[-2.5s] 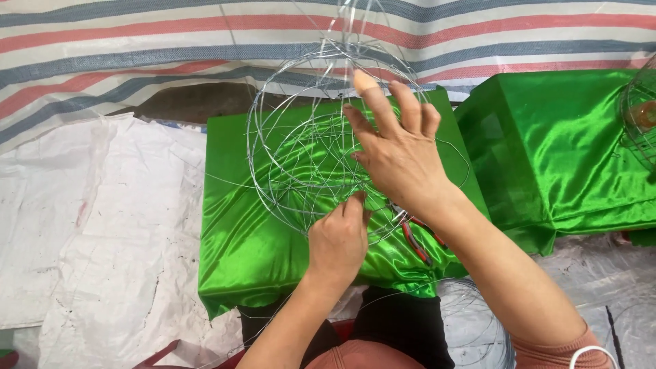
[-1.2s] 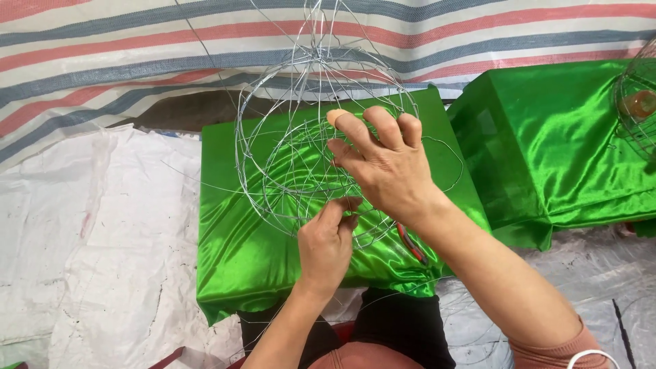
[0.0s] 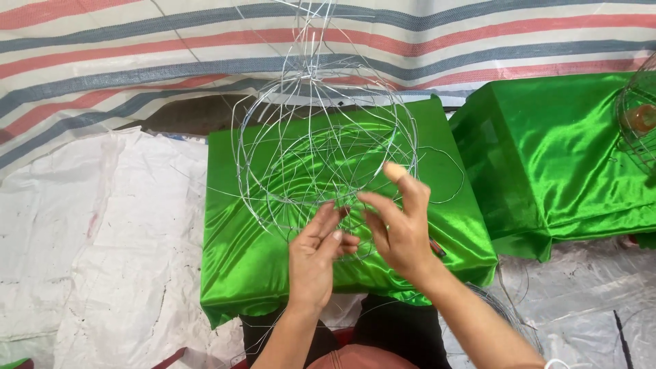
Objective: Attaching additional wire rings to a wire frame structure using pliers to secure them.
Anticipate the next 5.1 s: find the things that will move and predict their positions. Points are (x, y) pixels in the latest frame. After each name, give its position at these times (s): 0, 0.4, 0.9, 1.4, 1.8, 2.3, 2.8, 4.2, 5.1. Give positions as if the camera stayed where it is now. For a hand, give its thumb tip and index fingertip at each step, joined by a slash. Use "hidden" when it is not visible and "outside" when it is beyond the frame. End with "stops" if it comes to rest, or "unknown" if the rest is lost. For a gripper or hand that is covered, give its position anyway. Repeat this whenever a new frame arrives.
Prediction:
round wire frame: (328, 156) (330, 164) (332, 163) (330, 166) (334, 171) (332, 159) (331, 160) (337, 163) (346, 166)
left hand: (342, 233)/(330, 201) (345, 242)/(340, 222) (349, 252)/(344, 228) (355, 262)/(357, 232) (353, 266)/(351, 241) (364, 221)/(341, 193) (361, 220)/(347, 202) (359, 225)/(357, 230) (344, 239)/(359, 241)
right hand: (364, 205)/(360, 195) (364, 239)/(363, 238) (370, 243)/(367, 228) (365, 209)/(348, 206) (371, 237)/(370, 224) (348, 255)/(353, 246) (358, 249)/(356, 249) (392, 308)/(371, 311) (385, 169)/(382, 204)

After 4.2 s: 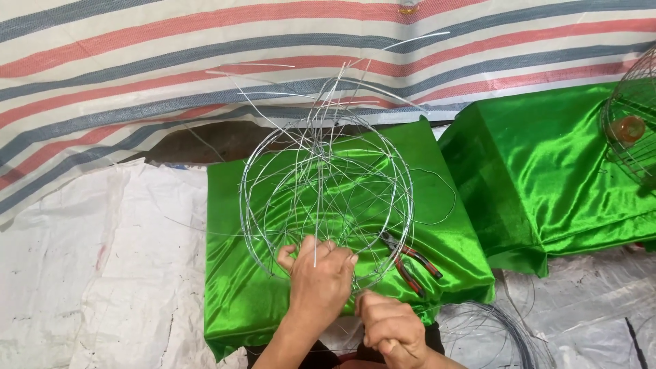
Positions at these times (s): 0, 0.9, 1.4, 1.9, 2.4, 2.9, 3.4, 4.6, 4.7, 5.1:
left hand: (352, 256)/(351, 260) (339, 271)/(353, 271) (354, 253)/(345, 261) (352, 255)/(339, 275) (347, 253)/(345, 265) (346, 264)/(344, 274) (348, 253)/(342, 263) (355, 251)/(343, 255) (350, 256)/(341, 251) (337, 254)/(346, 245)
right hand: (381, 346)/(364, 347) (367, 212)/(367, 243) (323, 237)/(326, 213) (333, 204)/(334, 199) (332, 199)/(338, 188) (330, 193)/(341, 180) (325, 197)/(339, 180) (324, 203)/(324, 214) (326, 204)/(325, 205) (418, 248)/(416, 244)

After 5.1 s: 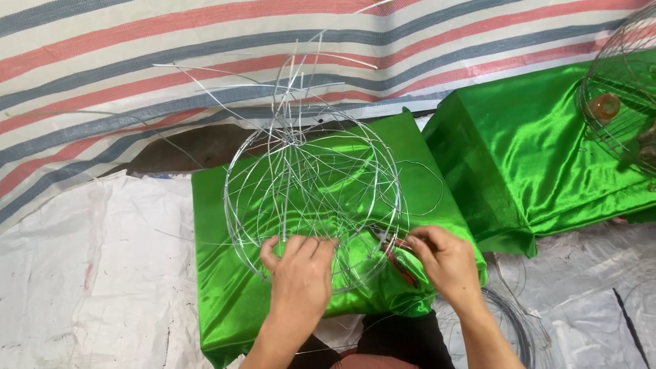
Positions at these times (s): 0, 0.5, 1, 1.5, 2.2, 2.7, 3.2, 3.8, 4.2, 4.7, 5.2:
red-handled pliers: (394, 248) (395, 248) (400, 250) (449, 270) (332, 280) (336, 278) (346, 282) (353, 288) (357, 303) (368, 246) (355, 239)
left hand: (328, 255)/(337, 245) (325, 247)/(335, 236) (322, 243)/(332, 231) (325, 239)/(332, 228) (319, 250)/(333, 233) (324, 247)/(334, 236) (323, 250)/(332, 243) (331, 256)/(342, 241) (333, 242)/(333, 228) (333, 234)/(329, 235) (331, 232)/(328, 232)
right hand: (409, 241)/(407, 237) (398, 268)/(408, 264) (410, 267)/(413, 271) (455, 305)/(442, 273) (377, 351)/(342, 301) (382, 352)/(344, 302) (388, 348)/(349, 302) (390, 357)/(353, 314) (390, 361)/(355, 324) (438, 259)/(401, 235) (421, 246)/(396, 236)

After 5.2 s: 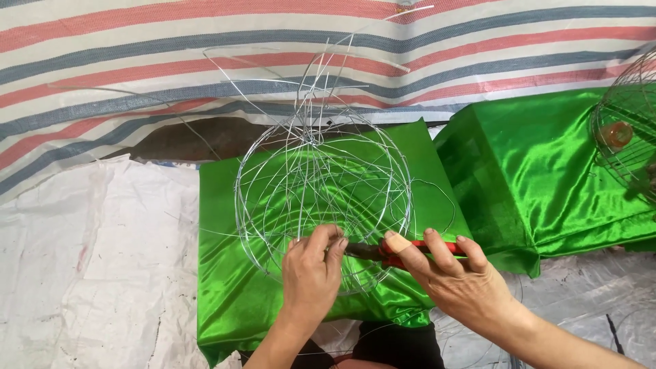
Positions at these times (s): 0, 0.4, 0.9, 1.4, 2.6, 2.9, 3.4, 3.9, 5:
round wire frame: (324, 199) (322, 198) (324, 199) (324, 199) (305, 178) (310, 187) (310, 193) (318, 200) (318, 200)
red-handled pliers: (392, 251) (390, 248) (389, 246) (385, 247) (432, 222) (427, 223) (429, 229) stops
left hand: (344, 239)/(341, 239) (339, 238)/(334, 225) (340, 233)/(310, 208) (329, 233)/(320, 217) (299, 188)/(297, 178) (306, 200)/(306, 186) (309, 211)/(299, 199) (284, 263)/(269, 243) (297, 360)/(294, 359)
right hand: (434, 260)/(409, 247) (405, 250)/(399, 230) (414, 247)/(399, 232) (411, 246)/(390, 229) (431, 253)/(438, 229) (426, 252)/(434, 228) (401, 244)/(405, 225) (385, 267)/(387, 251) (370, 339)/(367, 334)

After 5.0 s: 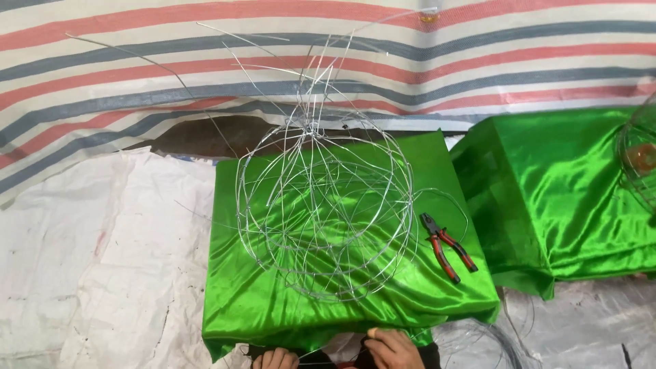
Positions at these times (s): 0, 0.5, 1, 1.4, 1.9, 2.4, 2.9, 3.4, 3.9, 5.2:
bundle of wire strands: (323, 363) outside outside (278, 368) outside (256, 343) (263, 341) (273, 327) (303, 324) (288, 317)
left hand: (296, 360)/(293, 359) outside outside outside outside (162, 365)/(174, 355) (195, 353)/(204, 341) (198, 344)/(219, 327) (232, 338)/(235, 345) (198, 338)/(213, 321)
right hand: (369, 348)/(367, 342) (345, 353)/(339, 346) outside/(322, 362) outside/(309, 350) outside/(304, 357) (352, 343)/(333, 323) outside/(329, 326) (344, 336)/(331, 337) (395, 344)/(386, 354) outside/(361, 346)

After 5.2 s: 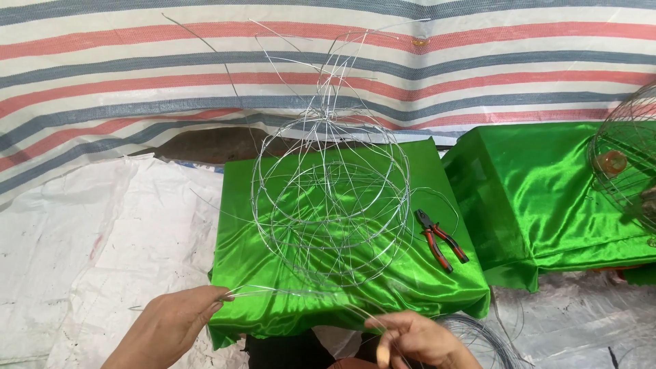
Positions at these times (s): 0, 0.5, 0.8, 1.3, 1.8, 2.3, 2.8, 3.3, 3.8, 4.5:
bundle of wire strands: (297, 294) (248, 257) (271, 303) (288, 291) (332, 309) (339, 346) (333, 314) (340, 316) (338, 315) (326, 317)
single long wire strand: hidden hidden hidden hidden hidden hidden (399, 330) (557, 189) (544, 119) (494, 179)
left hand: (215, 307)/(228, 295) (138, 250)/(154, 241) (188, 307)/(193, 293) (172, 306)/(180, 294) (245, 324)/(254, 321) (281, 360)/(284, 357) (268, 357)/(270, 347) (270, 360)/(270, 339) (284, 356)/(275, 332) (244, 358)/(254, 344)
right hand: (394, 351)/(364, 325) (328, 310)/(322, 317) (341, 359)/(339, 362) (389, 287)/(387, 288) (421, 312)/(419, 314) (405, 334)/(391, 329) (426, 314)/(416, 310) (521, 250)/(520, 250) (520, 264)/(519, 265) (500, 282)/(495, 283)

